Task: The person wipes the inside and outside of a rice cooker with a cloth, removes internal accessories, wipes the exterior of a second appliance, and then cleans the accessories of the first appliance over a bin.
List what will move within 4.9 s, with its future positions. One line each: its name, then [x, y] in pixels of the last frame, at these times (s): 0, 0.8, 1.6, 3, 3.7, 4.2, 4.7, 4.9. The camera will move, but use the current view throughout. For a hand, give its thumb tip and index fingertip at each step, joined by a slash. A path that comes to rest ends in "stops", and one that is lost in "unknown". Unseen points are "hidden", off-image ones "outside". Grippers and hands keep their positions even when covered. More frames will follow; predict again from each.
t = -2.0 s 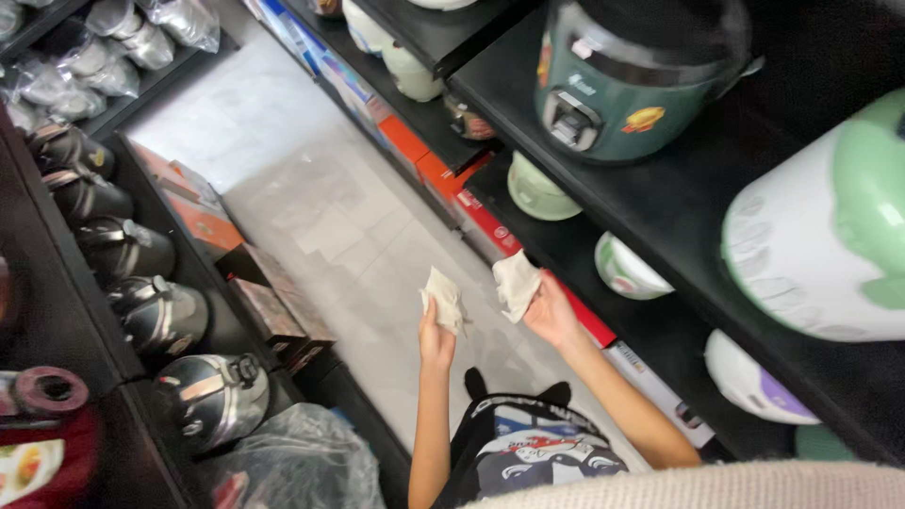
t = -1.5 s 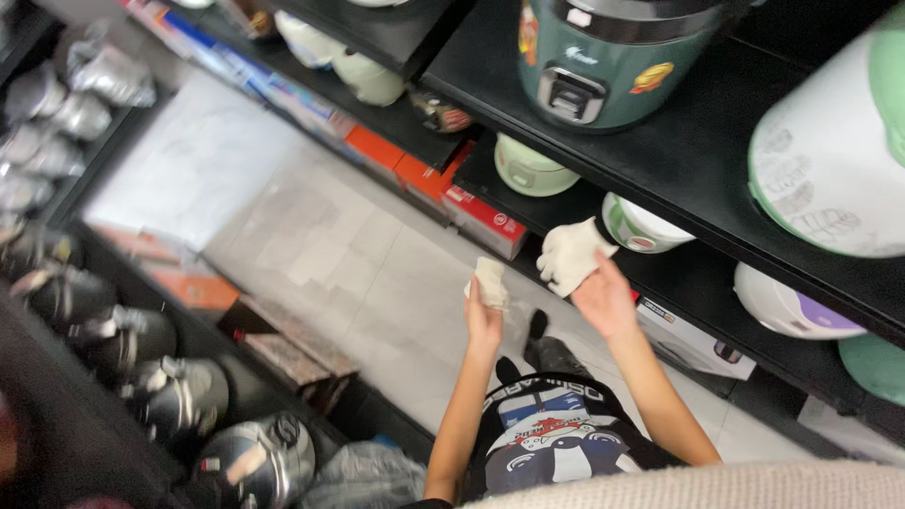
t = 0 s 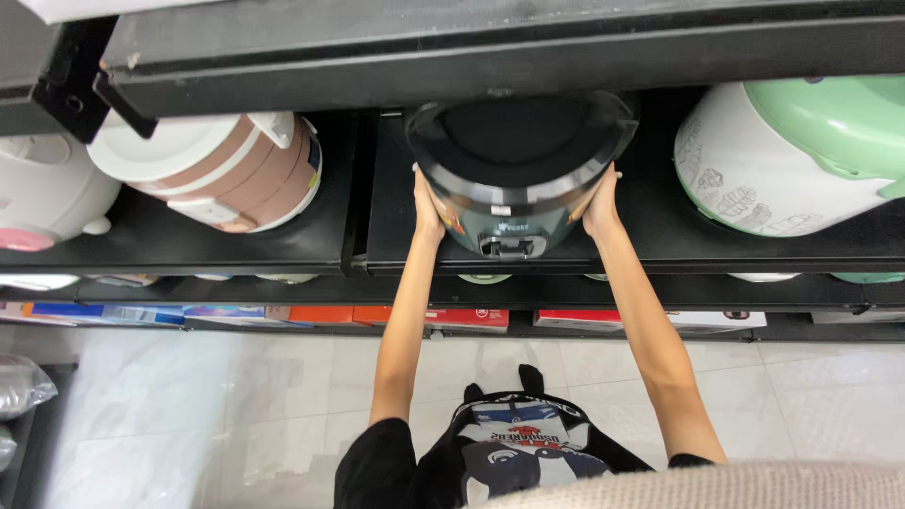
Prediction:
dark green rice cooker with black lid: [518, 173] [525, 304] outside outside outside outside stops
off-white cloth glove: [416, 168] [378, 314] hidden hidden hidden hidden hidden outside
off-white cloth glove: [618, 174] hidden hidden hidden outside outside outside outside
left hand: [417, 168]/[442, 162] [389, 326]/[412, 304] outside outside outside outside outside outside
right hand: [615, 157]/[589, 153] [632, 290]/[593, 281] [595, 488]/[564, 487] outside outside outside outside outside

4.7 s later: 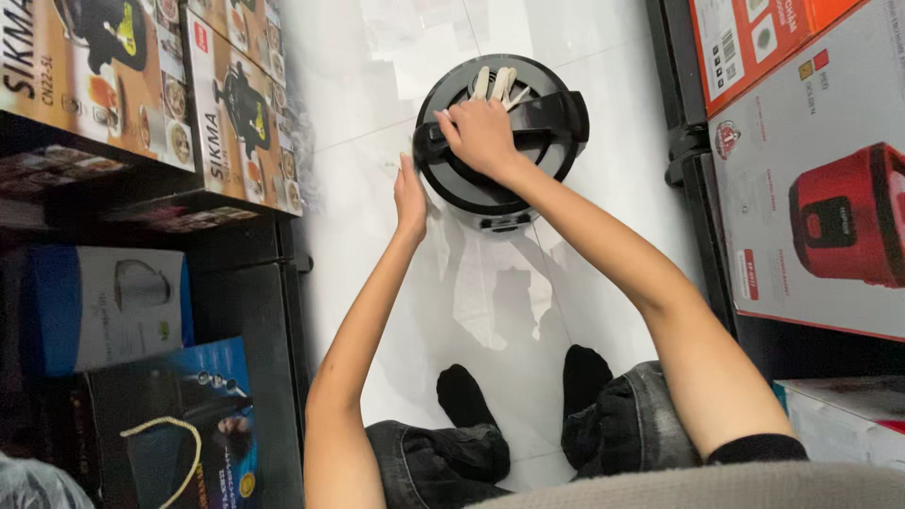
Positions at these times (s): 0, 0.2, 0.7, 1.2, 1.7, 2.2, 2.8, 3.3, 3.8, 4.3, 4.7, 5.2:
dark green rice cooker with black lid: [498, 139] [498, 139] [498, 139] [498, 139] [498, 139] [498, 139] [498, 139] [501, 185] [495, 150] [497, 190] [488, 189] [475, 187]
off-white cloth glove: hidden [417, 134] [446, 206] [450, 202] [454, 212] [456, 229] [451, 232] [434, 198] [416, 163] [436, 168] [411, 179] [418, 213]
off-white cloth glove: [498, 89] [490, 102] [532, 211] [597, 202] [526, 196] [525, 223] [554, 226] [602, 190] [591, 177] [579, 163] [570, 152] [532, 176]
left hand: [402, 158]/[410, 155] [423, 151]/[421, 126] [474, 244]/[470, 219] [487, 235]/[476, 205] [465, 242]/[470, 210] [472, 265]/[474, 234] [471, 273]/[460, 237] [389, 174]/[392, 157] [432, 179]/[408, 159] [431, 183]/[417, 158] [416, 198]/[407, 177] [440, 254]/[438, 222]
right hand: [438, 116]/[459, 129] [455, 131]/[455, 133] [505, 253]/[494, 217] [614, 187]/[610, 211] [504, 248]/[499, 207] [499, 285]/[494, 234] [543, 265]/[536, 233] [577, 207]/[598, 192] [547, 152]/[569, 106] [540, 168]/[530, 116] [564, 185]/[565, 156] [499, 244]/[491, 211]

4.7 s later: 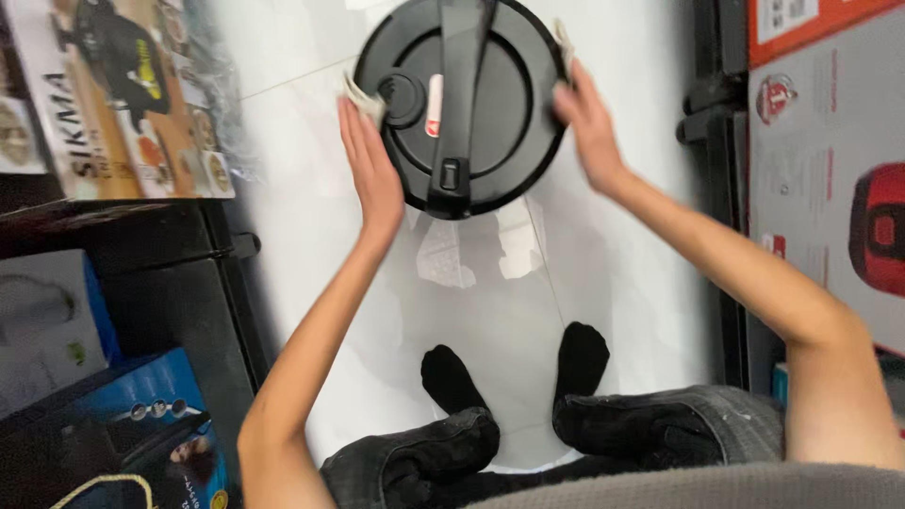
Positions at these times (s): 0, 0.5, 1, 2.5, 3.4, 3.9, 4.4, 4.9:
dark green rice cooker with black lid: [461, 105] [445, 104] [445, 104] [439, 72] [451, 9] [455, 16] [452, 23] [412, 57]
off-white cloth glove: [363, 99] [378, 144] [332, 83] hidden hidden [340, 30] [353, 113] [323, 94]
off-white cloth glove: [564, 45] [517, 83] [519, 85] [552, 18] outside outside outside [514, 40]
left hand: [371, 124]/[359, 97] [410, 193]/[403, 154] [332, 107]/[329, 82] [320, 90]/[338, 74] [330, 55]/[357, 48] [360, 42]/[336, 11] [364, 115]/[376, 102] [326, 98]/[351, 84]
right hand: [558, 92]/[558, 52] [480, 176]/[468, 134] [482, 176]/[467, 128] [528, 74]/[556, 30] [548, 3]/outside outside outside [508, 109]/[497, 65]

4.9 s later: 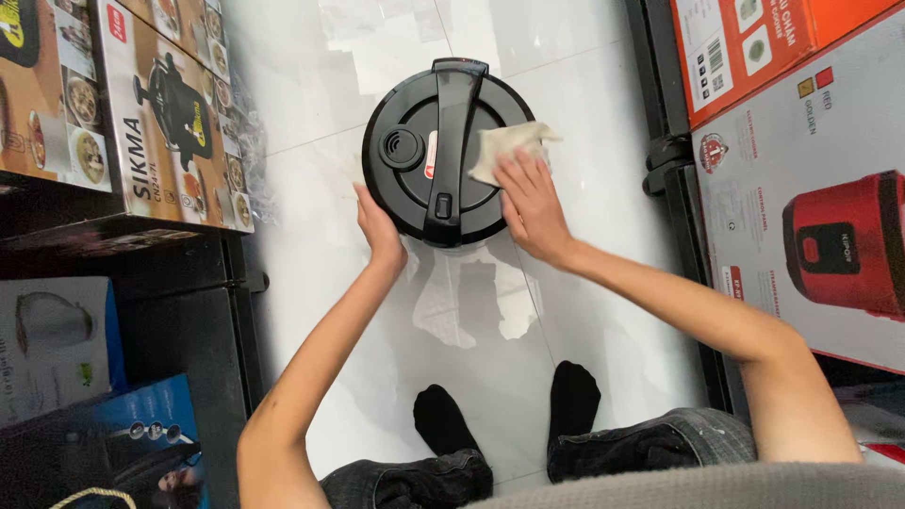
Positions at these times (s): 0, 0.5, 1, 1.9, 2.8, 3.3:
off-white cloth glove: [356, 181] [375, 203] [347, 189] [379, 126] [397, 132] [335, 222]
off-white cloth glove: [509, 148] [497, 113] [501, 151] [492, 102] [468, 105] [479, 215]
left hand: [359, 184]/[379, 175] [388, 217]/[369, 197] [352, 180]/[371, 171] [388, 141]/[376, 120] [404, 157]/[400, 133] [344, 226]/[364, 219]
right hand: [504, 198]/[496, 166] [497, 161]/[499, 120] [486, 210]/[492, 164] [502, 113]/[491, 120] [471, 142]/[473, 112] [480, 248]/[467, 232]

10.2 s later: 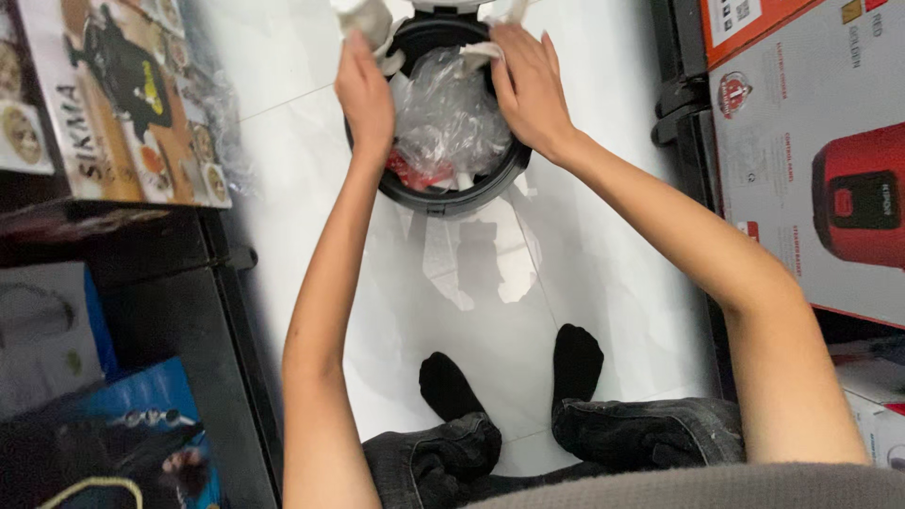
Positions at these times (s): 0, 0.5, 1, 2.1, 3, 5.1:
dark green rice cooker with black lid: [441, 113] [430, 112] [426, 128] [436, 114] [443, 103] [472, 85]
off-white cloth glove: [368, 25] [345, 167] [354, 171] [359, 115] [410, 166] [346, 95]
off-white cloth glove: [495, 35] [485, 72] [486, 89] [507, 142] [505, 144] hidden
left hand: [360, 43]/[369, 39] [334, 167]/[349, 158] [363, 172]/[353, 168] [375, 145]/[363, 106] [431, 212]/[438, 176] [321, 79]/[328, 64]
right hand: [500, 70]/[495, 35] [509, 93]/[500, 39] [509, 102]/[504, 55] [523, 169]/[511, 124] [526, 168]/[511, 127] [402, 61]/[406, 66]

